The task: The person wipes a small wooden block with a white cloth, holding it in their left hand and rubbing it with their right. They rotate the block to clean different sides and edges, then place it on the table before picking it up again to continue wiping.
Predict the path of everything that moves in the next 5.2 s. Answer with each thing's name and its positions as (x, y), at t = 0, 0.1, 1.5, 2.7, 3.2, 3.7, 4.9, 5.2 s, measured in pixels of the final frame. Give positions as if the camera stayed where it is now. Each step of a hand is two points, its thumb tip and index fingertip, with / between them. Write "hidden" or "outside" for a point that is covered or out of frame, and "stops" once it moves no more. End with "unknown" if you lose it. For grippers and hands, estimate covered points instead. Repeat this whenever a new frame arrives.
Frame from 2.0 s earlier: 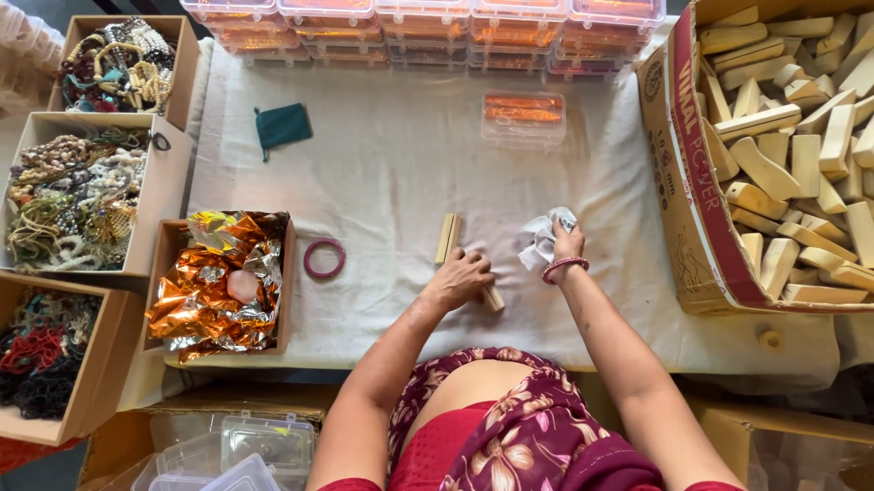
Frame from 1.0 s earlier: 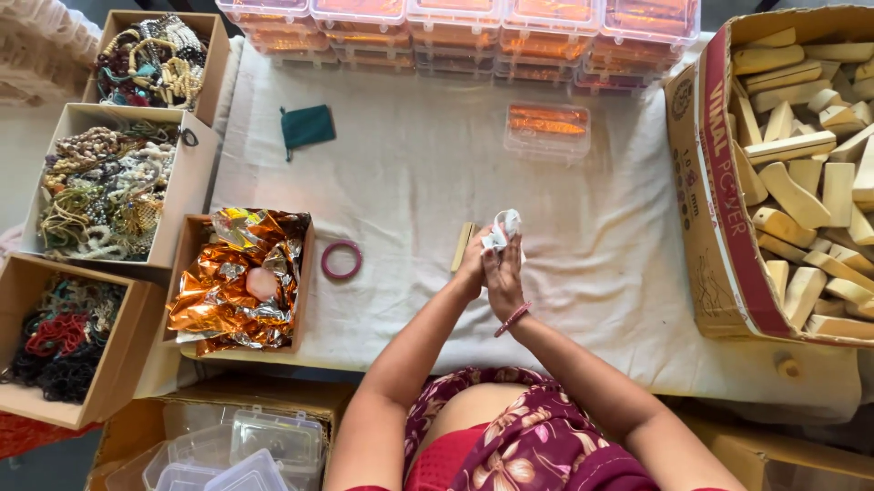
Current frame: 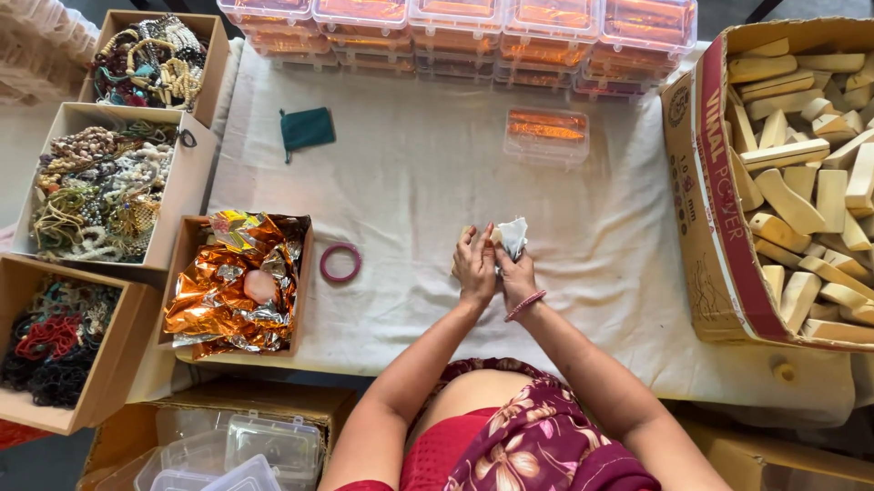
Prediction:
white cloth: (512, 236) (513, 240) (526, 232) (493, 239) (501, 232) (516, 223) (514, 237) (521, 229)
small wooden block: hidden (499, 253) (516, 269) hidden (531, 255) hidden (521, 254) (517, 259)
small wooden block: (472, 243) (473, 244) (495, 259) hidden (524, 250) hidden (512, 249) (503, 241)
left hand: (488, 243)/(487, 225) (486, 243)/(486, 226) (498, 251)/(492, 234) (475, 241)/(498, 236) (523, 270)/(530, 238) (500, 248)/(508, 233) (515, 262)/(520, 237) (503, 241)/(503, 219)
right hand: (501, 242)/(498, 233) (502, 244)/(501, 234) (538, 235)/(531, 222) (474, 264)/(482, 234) (528, 221)/(502, 233) (490, 246)/(496, 225) (517, 217)/(500, 225) (518, 232)/(512, 221)

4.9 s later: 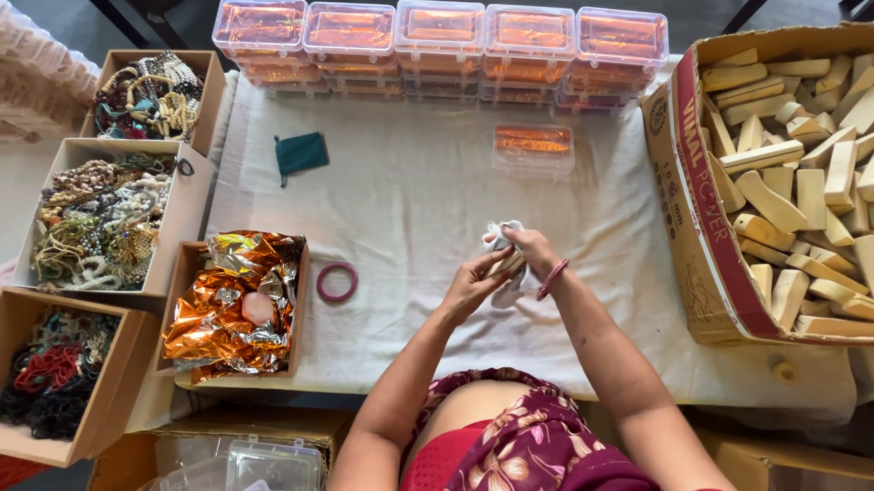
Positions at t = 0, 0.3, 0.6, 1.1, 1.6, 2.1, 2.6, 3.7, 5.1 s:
white cloth: (504, 248) (511, 240) (514, 228) (512, 226) (504, 244) (532, 234) (492, 255) (475, 281) (488, 266)
small wooden block: (511, 265) (508, 270) (504, 276) (495, 282) (505, 283) (515, 284) (480, 296) (493, 272) (468, 281)
small wooden block: (503, 261) (493, 253) (497, 270) (491, 278) (501, 278) (510, 278) (477, 292) (490, 270) (466, 278)
left hand: (506, 273)/(509, 249) (493, 253)/(492, 231) (499, 260)/(504, 243) (484, 253)/(498, 244) (491, 263)/(509, 256) (510, 272)/(516, 257) (475, 269)/(487, 269) (472, 270)/(488, 276) (470, 296)/(444, 252)
right hand: (505, 228)/(490, 237) (508, 244)/(501, 233) (508, 231)/(503, 225) (497, 237)/(514, 209) (496, 259)/(498, 252) (531, 233)/(530, 222) (490, 267)/(487, 263) (482, 296)/(479, 293) (483, 285)/(470, 276)

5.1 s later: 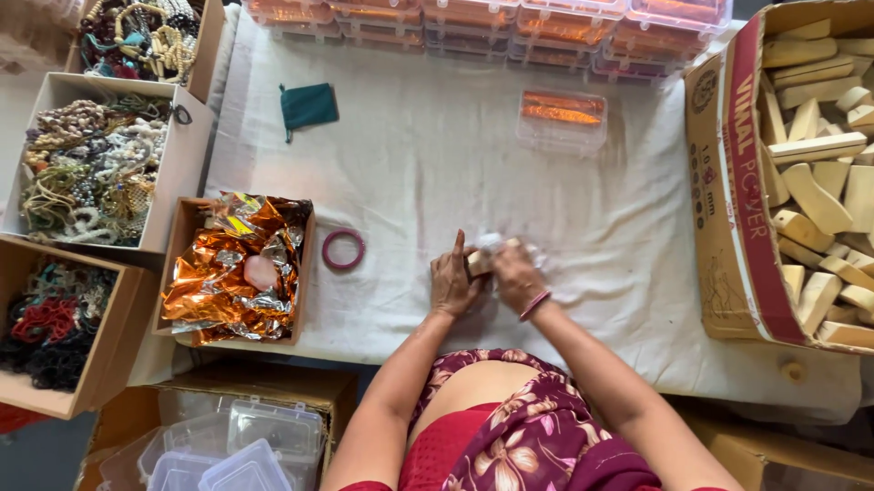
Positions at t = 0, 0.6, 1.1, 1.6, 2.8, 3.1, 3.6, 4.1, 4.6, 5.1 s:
white cloth: (503, 248) (508, 233) (536, 222) (525, 214) (538, 242) (512, 246) (499, 241) (506, 253) (511, 237) (491, 242)
small wooden block: (481, 263) (486, 264) (510, 268) (502, 252) (527, 210) stops
small wooden block: (478, 259) (483, 257) (509, 258) (499, 248) (480, 241) (491, 241) (502, 225) (484, 231) (495, 258) (494, 229)
left hand: (480, 277)/(457, 231) (485, 276)/(462, 229) (504, 277)/(501, 249) (492, 234)/(506, 227) (469, 233)/(478, 221) (478, 230)/(490, 229) (485, 241)/(513, 233) (481, 240)/(490, 240) (494, 246)/(507, 243) (477, 237)/(500, 233)
right hand: (495, 268)/(483, 257) (496, 262)/(506, 235) (539, 240)/(539, 215) (520, 243)/(523, 211) (520, 262)/(529, 234) (506, 266)/(500, 242) (487, 259)/(489, 233) (515, 225)/(510, 231) (512, 239)/(516, 236) (482, 261)/(489, 232)

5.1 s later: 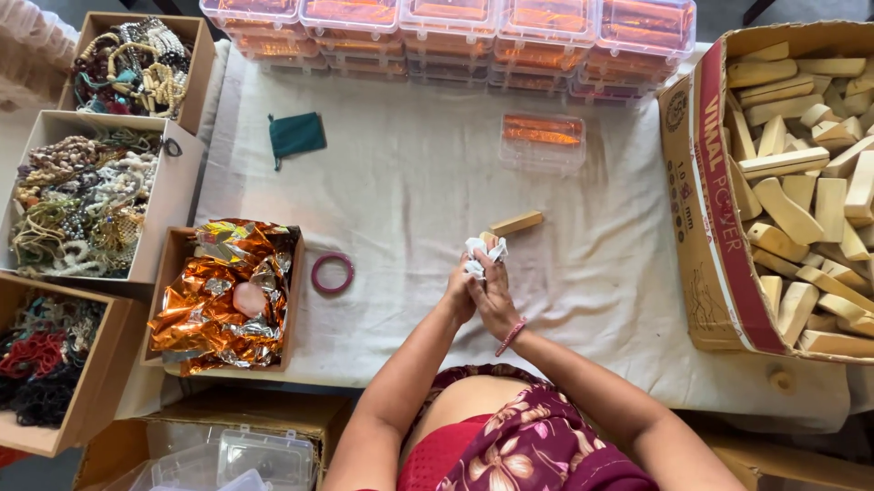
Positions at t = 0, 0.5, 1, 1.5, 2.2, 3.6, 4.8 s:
white cloth: (482, 255) (527, 210) (498, 257) (489, 239) (479, 262) (507, 238) (522, 245)
small wooden block: (516, 224) (511, 236) hidden hidden hidden hidden (498, 287)
small wooden block: (486, 244) (474, 266) (474, 261) hidden hidden (488, 265) (469, 260)
left hand: (469, 252)/(491, 247) (479, 267)/(465, 253) (461, 246)/(471, 236) (480, 249)/(489, 234) (449, 249)/(475, 241) (490, 250)/(494, 230) (464, 271)/(466, 237)
right hand: (474, 274)/(480, 246) (511, 244)/(519, 212) (489, 270)/(485, 252) (480, 264)/(492, 232) (479, 289)/(475, 271) (507, 231)/(506, 229) (516, 251)/(517, 232)

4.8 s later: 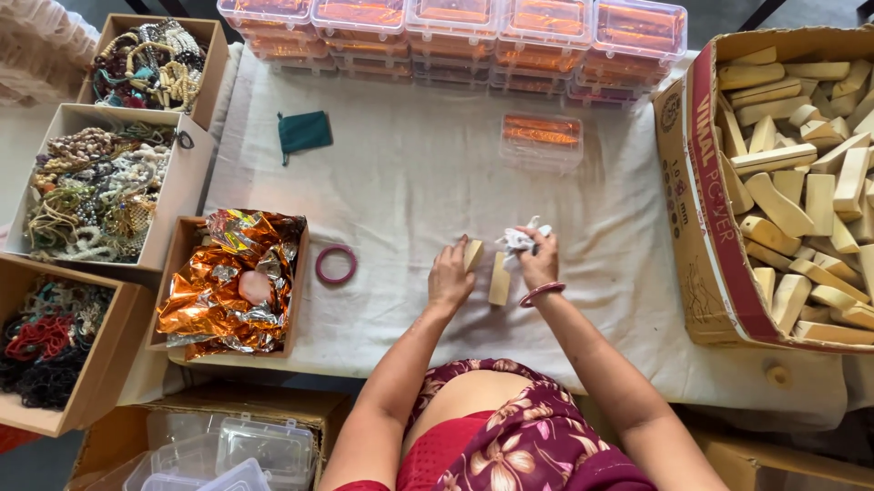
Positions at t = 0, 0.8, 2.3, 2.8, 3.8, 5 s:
white cloth: (522, 240) (505, 241) (502, 237) (499, 261) (519, 275) (461, 269)
small wooden block: (470, 255) (481, 249) (503, 250) (499, 241) hidden (455, 251)
left hand: (465, 266)/(467, 233) (474, 243)/(476, 229) (503, 253)/(504, 230) (486, 240)/(491, 223) (506, 271)/(521, 269) (441, 251)/(454, 238)
right hand: (516, 246)/(516, 227) (522, 260)/(505, 246) (519, 231)/(511, 227) (478, 269)/(486, 261) (514, 293)/(511, 275) (450, 297)/(460, 261)

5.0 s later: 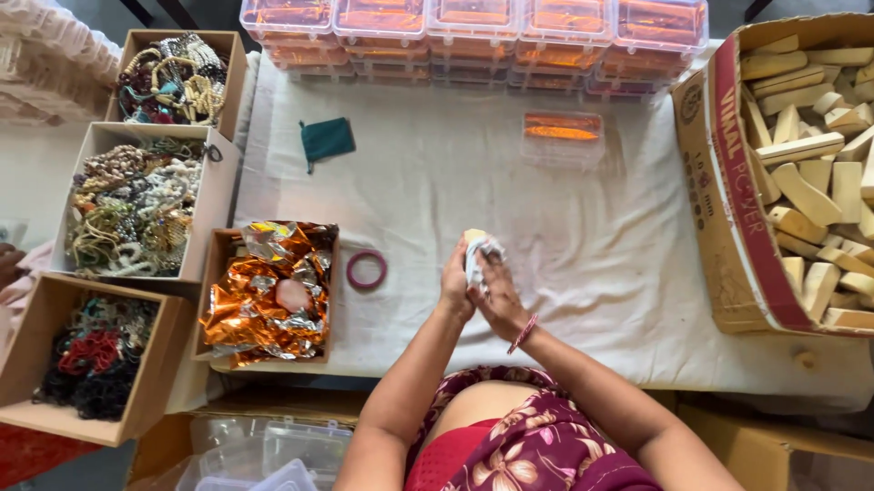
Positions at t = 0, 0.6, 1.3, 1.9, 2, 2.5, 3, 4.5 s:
white cloth: (482, 261) (512, 228) (530, 221) (545, 215) (526, 222) (535, 217) (525, 216) (499, 244)
small wooden block: (474, 243) (500, 260) (527, 225) (521, 245) (511, 256) (511, 259) (510, 258) (512, 234)
left hand: (461, 243)/(472, 230) (495, 239)/(503, 227) (527, 223)/(522, 214) (518, 247)/(522, 232) (511, 241)/(512, 227) (505, 235)/(520, 235) (503, 236)/(522, 237) (492, 242)/(509, 243)
right hand: (472, 288)/(480, 252) (519, 247)/(516, 218) (533, 237)/(522, 232) (537, 233)/(538, 214) (513, 248)/(520, 225) (531, 233)/(537, 209) (528, 237)/(529, 212) (502, 270)/(496, 249)

